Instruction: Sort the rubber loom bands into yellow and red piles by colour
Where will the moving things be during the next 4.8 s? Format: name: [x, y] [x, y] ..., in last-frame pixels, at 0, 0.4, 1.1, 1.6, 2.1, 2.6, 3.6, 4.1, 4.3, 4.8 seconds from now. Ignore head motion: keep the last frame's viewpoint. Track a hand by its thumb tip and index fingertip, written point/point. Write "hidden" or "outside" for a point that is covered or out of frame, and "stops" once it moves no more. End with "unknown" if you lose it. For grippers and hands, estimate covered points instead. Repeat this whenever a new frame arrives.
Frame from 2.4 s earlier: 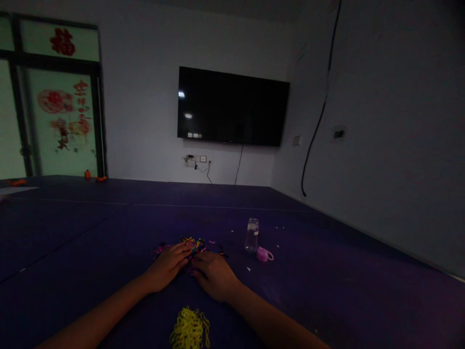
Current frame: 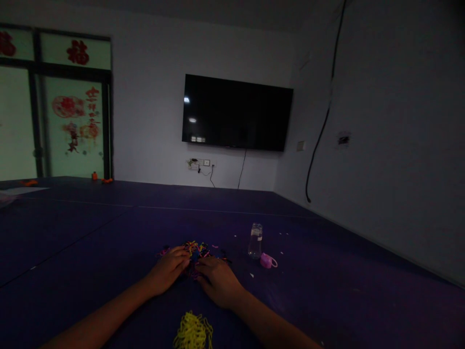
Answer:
yellow loom band: hidden hidden hidden [193, 258] [190, 265] [203, 300] hidden hidden hidden hidden
left hand: [189, 260]/[195, 263] [186, 256]/[190, 264] [190, 267]/[198, 269] [186, 265]/[197, 263] [186, 267]/[192, 266] [200, 301]/[197, 304] [184, 258]/[189, 260] unknown
right hand: [198, 280]/[193, 274] [198, 279]/[192, 275] [200, 279]/[192, 265] [198, 279]/[190, 265] [196, 282]/[186, 274] [204, 268]/[202, 271] [199, 276]/[199, 280] [213, 258]/[204, 254] [211, 252]/[203, 249] [203, 251]/[195, 247]

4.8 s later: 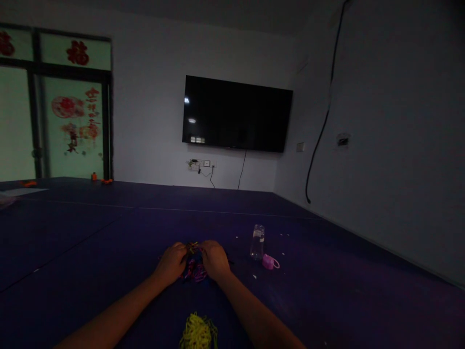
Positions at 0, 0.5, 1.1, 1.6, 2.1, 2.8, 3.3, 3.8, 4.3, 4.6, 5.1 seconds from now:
right hand: [205, 253]/[196, 250] [200, 259]/[190, 257] [201, 259]/[196, 259] [202, 257]/[195, 256] [199, 260]/[192, 259] [200, 260]/[194, 260] [196, 261]/[188, 257] [199, 263]/[194, 263] [196, 263]/[188, 261] [194, 264]/[187, 258] [194, 263]/[190, 264]

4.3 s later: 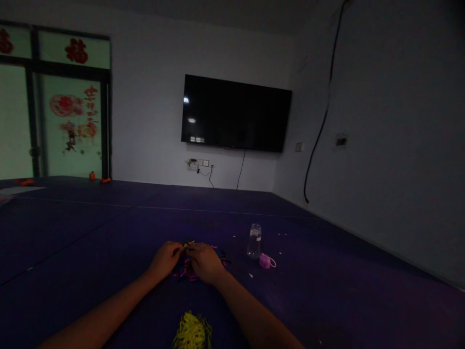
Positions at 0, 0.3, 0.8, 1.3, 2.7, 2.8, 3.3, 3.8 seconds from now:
left hand: [183, 249]/[185, 257] [184, 247]/[185, 256] [184, 245]/[185, 255] [187, 251]/[186, 258] [189, 258]/[188, 261] [189, 258]/[189, 260] [188, 258]/[189, 263] [185, 265]/[191, 262]
right hand: [193, 261]/[185, 259] [191, 262]/[184, 257] [191, 261]/[186, 262] [197, 245]/[191, 253] [190, 253]/[186, 256] [189, 256]/[185, 255] [189, 264]/[185, 257] [191, 255]/[187, 254]

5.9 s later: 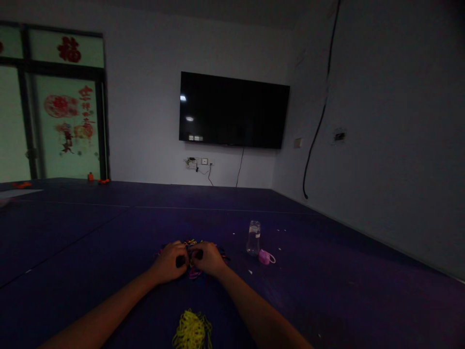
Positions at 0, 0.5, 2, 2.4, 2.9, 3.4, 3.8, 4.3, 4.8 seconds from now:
left hand: [184, 264]/[186, 267] [186, 263]/[188, 267] [186, 255]/[188, 258] [189, 251]/[186, 255] [186, 251]/[188, 247] [187, 250]/[191, 250] [197, 266]/[197, 266] [190, 267]/[192, 268] [196, 254]/[183, 263]
right hand: [195, 260]/[185, 256] [192, 263]/[185, 261] [197, 248]/[190, 245] [192, 252]/[182, 249] [188, 256]/[177, 250] [207, 240]/[198, 232] [207, 242]/[198, 234] stops

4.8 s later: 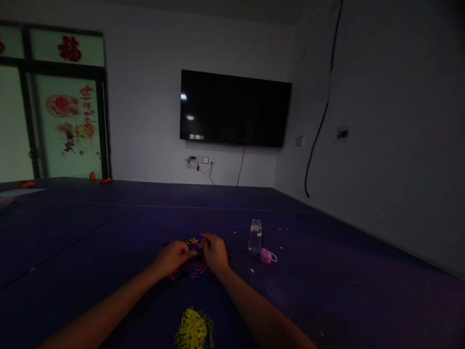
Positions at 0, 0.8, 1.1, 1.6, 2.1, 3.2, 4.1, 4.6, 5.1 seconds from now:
tangle of multicoloured loom bands: [195, 259] [190, 262] [190, 260] [187, 252] [193, 260] stops
small bunch of yellow loom bands: hidden hidden [192, 271] [192, 309] hidden hidden hidden hidden hidden
left hand: [197, 253]/[184, 262] [195, 239]/[185, 255] [204, 262]/[188, 272] [215, 306]/[202, 317] [195, 238]/[193, 249] unknown
right hand: [205, 241]/[198, 235] [189, 257]/[186, 261] [195, 254]/[187, 249] [198, 245]/[191, 241] [210, 245]/[201, 235] [209, 250]/[200, 248] [204, 255]/[191, 254] stops

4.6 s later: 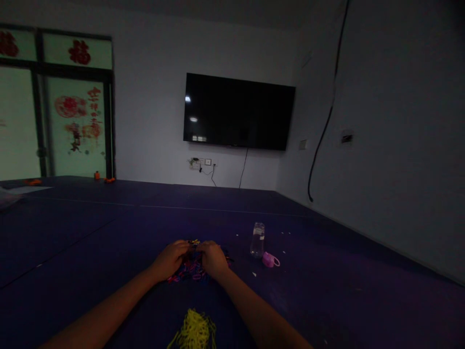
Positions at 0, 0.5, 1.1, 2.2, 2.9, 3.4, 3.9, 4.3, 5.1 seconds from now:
right hand: [204, 256]/[192, 255] [204, 255]/[191, 254] [201, 257]/[185, 251] [202, 257]/[190, 256] [200, 258]/[185, 256] [200, 259]/[186, 257] [206, 252]/[191, 251] [203, 245]/[197, 247] [210, 244]/[205, 241]

